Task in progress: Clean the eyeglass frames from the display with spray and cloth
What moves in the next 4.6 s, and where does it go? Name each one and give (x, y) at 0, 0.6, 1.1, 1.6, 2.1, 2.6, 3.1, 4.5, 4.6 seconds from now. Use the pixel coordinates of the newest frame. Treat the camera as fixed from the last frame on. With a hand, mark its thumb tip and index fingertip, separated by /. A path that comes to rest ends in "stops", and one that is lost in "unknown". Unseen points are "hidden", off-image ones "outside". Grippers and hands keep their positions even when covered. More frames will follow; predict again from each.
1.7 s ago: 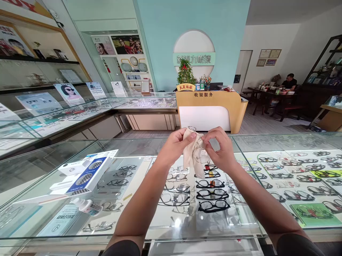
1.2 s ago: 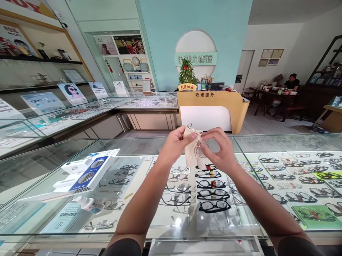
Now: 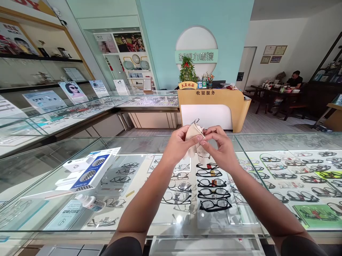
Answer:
beige cleaning cloth: (194, 139) (194, 144) (196, 140) (195, 141) (195, 137) (197, 145) (197, 138) (206, 144) (206, 143)
thin metal-rimmed eyeglasses: (200, 137) (203, 135) (203, 136) (203, 135) (200, 139) (202, 140) (201, 139) (215, 125) (216, 125)
left hand: (204, 137)/(201, 132) (203, 136)/(201, 131) (206, 138)/(203, 134) (203, 134)/(201, 130) (206, 135)/(204, 131) (207, 135)/(201, 134) (208, 138)/(202, 134) (200, 130)/(204, 136) (200, 129)/(203, 136)
right hand: (202, 141)/(202, 144) (205, 138)/(206, 141) (204, 139)/(205, 144) (205, 138)/(205, 142) (203, 141)/(203, 145) (201, 143)/(203, 145) (202, 142)/(203, 145) (219, 126)/(218, 129) (220, 126)/(219, 130)

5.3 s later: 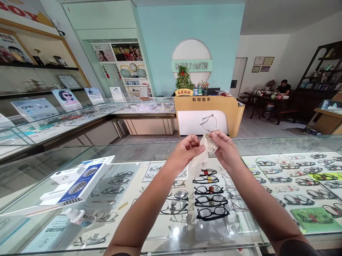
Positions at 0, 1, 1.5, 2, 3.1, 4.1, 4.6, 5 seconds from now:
beige cleaning cloth: (200, 154) (194, 147) (196, 146) (197, 147) (197, 145) (194, 143) (199, 147) (198, 148)
thin metal-rimmed eyeglasses: (209, 132) (195, 127) (195, 128) (199, 129) (197, 128) (196, 129) (202, 133) (202, 134)
left hand: (205, 146)/(200, 145) (196, 137)/(194, 144) (196, 137)/(197, 138) (200, 141)/(200, 139) (201, 142)/(197, 139) (193, 134)/(193, 140) (200, 142)/(200, 143) (203, 140)/(201, 145)
right hand: (212, 134)/(212, 138) (205, 144)/(207, 148) (203, 148)/(211, 141) (203, 149)/(213, 147) (202, 148)/(217, 150) (208, 152)/(216, 150) (209, 150)/(212, 153) (205, 142)/(199, 138)

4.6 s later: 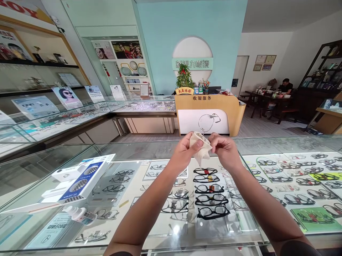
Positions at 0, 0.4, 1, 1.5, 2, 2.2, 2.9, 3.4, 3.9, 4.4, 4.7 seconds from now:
beige cleaning cloth: (200, 146) (200, 147) (201, 146) (200, 147) (202, 147) (204, 144) (202, 144) (158, 149) (146, 166) stops
thin metal-rimmed eyeglasses: (204, 132) (203, 133) (203, 132) (204, 133) (203, 132) (202, 129) (218, 129) (218, 128) (207, 140) (205, 143) (206, 140)
left hand: (202, 141)/(201, 142) (205, 139)/(202, 144) (201, 140)/(201, 144) (200, 137)/(198, 146) (198, 135)/(199, 146) (204, 140)/(202, 142) (188, 130)/(192, 140) (160, 133)/(154, 142) (172, 139)/(164, 126) (204, 150)/(198, 131) (201, 147)/(194, 131)
right hand: (210, 149)/(213, 153) (207, 141)/(200, 137) (206, 153)/(208, 139) (202, 156)/(207, 143) (203, 155)/(209, 144) (210, 147)/(209, 137) (217, 132)/(218, 135) (222, 130)/(221, 134) (211, 140)/(209, 144) (213, 141)/(211, 147) (223, 133)/(223, 138)

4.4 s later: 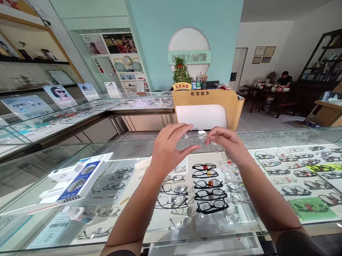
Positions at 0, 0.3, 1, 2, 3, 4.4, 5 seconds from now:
thin metal-rimmed eyeglasses: (201, 139) (203, 136) (196, 124) (198, 126) (193, 124) (196, 125) (196, 126)
left hand: (200, 146)/(194, 127) (197, 143)/(189, 128) (187, 135)/(173, 121) (190, 135)/(178, 122) (181, 133)/(171, 120) (185, 135)/(178, 121) (186, 133)/(178, 124)
right hand: (210, 137)/(208, 143) (220, 129)/(220, 133) (231, 132)/(231, 133) (226, 130)/(224, 131) (218, 129)/(218, 128) (222, 130)/(220, 134) (221, 130)/(219, 133)

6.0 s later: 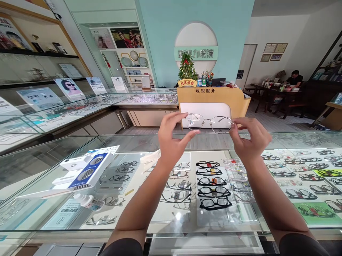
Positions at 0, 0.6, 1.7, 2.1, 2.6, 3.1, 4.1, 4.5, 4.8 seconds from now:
thin metal-rimmed eyeglasses: (208, 122) (207, 122) (188, 166) (188, 203) (184, 222) (182, 228) (190, 205) (197, 164) (188, 152)
left hand: (199, 131)/(189, 116) (200, 132)/(186, 118) (180, 176)/(164, 158) (180, 207)/(167, 186) (185, 234)/(175, 215) (182, 251)/(175, 221) (200, 225)/(199, 215) (194, 173)/(192, 174) (183, 153)/(183, 153)
right hand: (234, 125)/(232, 124) (233, 123)/(229, 119) (219, 156)/(212, 155) (226, 202)/(218, 191) (200, 229)/(196, 227) (192, 240)/(195, 242) (201, 229)/(193, 216) (249, 235)/(243, 223) (285, 195)/(281, 188)

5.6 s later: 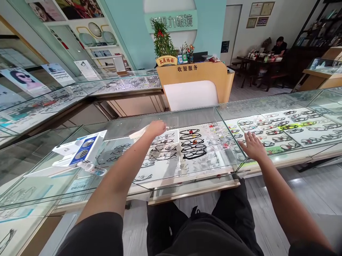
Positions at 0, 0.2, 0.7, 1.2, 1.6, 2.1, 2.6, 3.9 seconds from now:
white drawer with wooden edge: (193, 190) (193, 190) (198, 188) (199, 192) (197, 199) stops
clear plastic eyeglasses: (214, 128) (214, 128) (214, 128) (214, 128) (214, 128) (214, 128) (214, 128) (213, 121)
left hand: (167, 128)/(166, 128) (171, 130)/(172, 129) (185, 185)/(191, 183) (188, 198)/(192, 195) (203, 204)/(198, 209) (214, 128)/(212, 127) (214, 129)/(213, 128) (216, 123)/(213, 122)
right hand: (239, 141)/(246, 134) (239, 141)/(246, 133) (240, 141)/(247, 133) (244, 142)/(247, 132) (249, 139)/(254, 131) stops

